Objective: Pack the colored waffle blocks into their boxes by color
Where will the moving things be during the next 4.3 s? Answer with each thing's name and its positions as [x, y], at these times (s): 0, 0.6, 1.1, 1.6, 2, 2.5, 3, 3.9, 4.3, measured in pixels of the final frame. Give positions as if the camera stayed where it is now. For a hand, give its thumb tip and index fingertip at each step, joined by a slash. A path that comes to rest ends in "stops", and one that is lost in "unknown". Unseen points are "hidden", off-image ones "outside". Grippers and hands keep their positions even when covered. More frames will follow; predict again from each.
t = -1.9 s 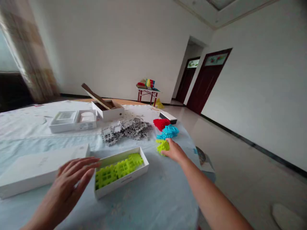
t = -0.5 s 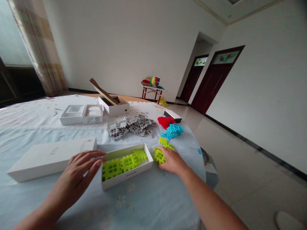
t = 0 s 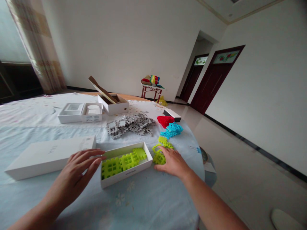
stack of green waffle blocks: [160, 158] [163, 160] [140, 148] [135, 150] [138, 152] stops
left hand: [101, 167]/[106, 160] [102, 167]/[106, 160] [103, 167]/[108, 162] [103, 168]/[109, 162] [103, 168]/[110, 163] [108, 172]/[115, 161] [123, 180]/[133, 166] [116, 179]/[128, 162] [101, 166]/[112, 156]
right hand: [156, 168]/[159, 147] [163, 169]/[161, 150] [138, 155]/[142, 137] [132, 156]/[139, 144] [134, 152]/[137, 143] [138, 160]/[134, 149] [136, 158]/[134, 149] [136, 157]/[134, 150] [163, 139]/[160, 136]

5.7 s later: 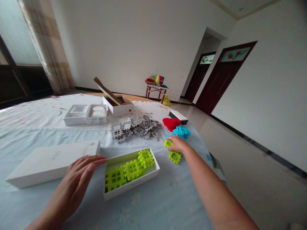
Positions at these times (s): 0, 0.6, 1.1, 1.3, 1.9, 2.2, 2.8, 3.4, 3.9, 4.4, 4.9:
green waffle block: [168, 143] [137, 149] [113, 162] [118, 161] stops
green waffle block: [175, 157] [175, 157] [175, 157] [175, 156] [175, 155] [171, 154] [168, 153] [167, 151] [165, 152] [160, 157] [161, 152]
left hand: [96, 169]/[106, 163] [98, 171]/[109, 164] [95, 169]/[107, 164] [97, 169]/[108, 163] [106, 170]/[113, 159] [105, 170]/[111, 159] [105, 170]/[112, 160] [107, 170]/[114, 161] stops
right hand: [169, 148]/[166, 139] [137, 158]/[137, 144] [103, 173]/[119, 155] [132, 143]/[136, 140] [172, 156]/[174, 146] [169, 164]/[167, 147] [171, 161]/[170, 150] [167, 157]/[167, 147] [166, 153]/[166, 148] [161, 162]/[160, 157] [168, 150]/[164, 146]

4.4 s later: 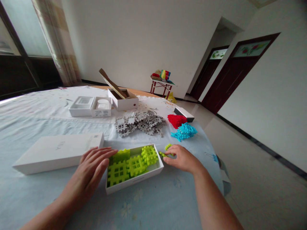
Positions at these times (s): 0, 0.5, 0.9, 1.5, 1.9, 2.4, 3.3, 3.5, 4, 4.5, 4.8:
green waffle block: [164, 155] [165, 149] [157, 161] [151, 165] [151, 165] [150, 165] [154, 162] stops
left hand: [109, 164]/[117, 154] [109, 165]/[117, 154] [109, 164]/[116, 154] [109, 164]/[116, 152] [131, 172]/[141, 157] [140, 177]/[147, 170] [152, 166]/[153, 166] [154, 166]/[153, 167] [152, 164]/[151, 166] [152, 164]/[152, 168] [147, 158]/[146, 156]
right hand: [165, 160]/[164, 154] [174, 148]/[169, 143] [162, 167]/[157, 163] [159, 168]/[152, 164] [159, 168]/[153, 164] [159, 168]/[153, 165] [171, 150]/[172, 142] [170, 154]/[170, 145] [170, 154]/[170, 145] [171, 154]/[169, 145] [170, 151]/[170, 142]

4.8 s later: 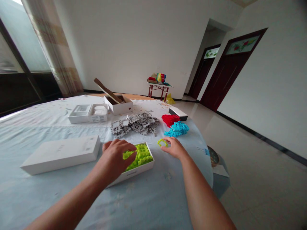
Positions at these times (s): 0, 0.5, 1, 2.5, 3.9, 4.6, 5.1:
green open-frame waffle block: [163, 143] [158, 137] [134, 133] [110, 157] [118, 154] [119, 154] hidden
left hand: [136, 154]/[136, 153] [112, 154]/[113, 153] [110, 155]/[115, 154] [103, 154]/[107, 152] [111, 158]/[111, 157] [109, 159]/[112, 157] [83, 148]/[88, 147]
right hand: [162, 148]/[163, 140] [159, 142]/[158, 135] [138, 133]/[135, 133] [111, 161]/[112, 159] [127, 152]/[124, 152] [141, 147]/[132, 146] [142, 154]/[140, 146]

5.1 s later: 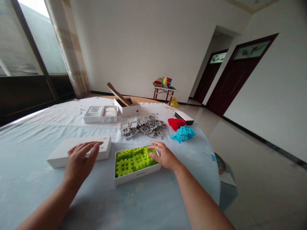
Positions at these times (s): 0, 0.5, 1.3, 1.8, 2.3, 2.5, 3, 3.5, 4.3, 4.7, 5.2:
white box lid: [79, 149] [79, 149] [91, 149] [89, 143] [136, 155] [138, 154] [139, 157] stops
left hand: [99, 146]/[102, 145] [66, 147]/[64, 142] [82, 158]/[81, 137] [79, 147]/[76, 135] [124, 164]/[121, 137] [128, 165]/[126, 139] [124, 169]/[117, 140] [125, 172]/[117, 142] [125, 172]/[119, 145] stops
right hand: [150, 155]/[148, 148] [162, 144]/[160, 142] [155, 148]/[154, 146] [157, 146]/[155, 145] [163, 141]/[155, 142] [163, 142]/[153, 141] [159, 145]/[156, 139] stops

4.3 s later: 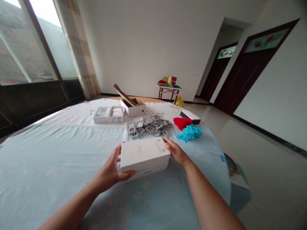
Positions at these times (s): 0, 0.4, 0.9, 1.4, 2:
left hand: [132, 170]/[126, 143] [133, 169]/[126, 143] [132, 171]/[126, 144] [127, 175]/[122, 144] [124, 173]/[124, 146]
right hand: [165, 143]/[159, 138] [165, 143]/[159, 138] [165, 143]/[159, 138] [170, 166]/[166, 134] [165, 175]/[162, 134]

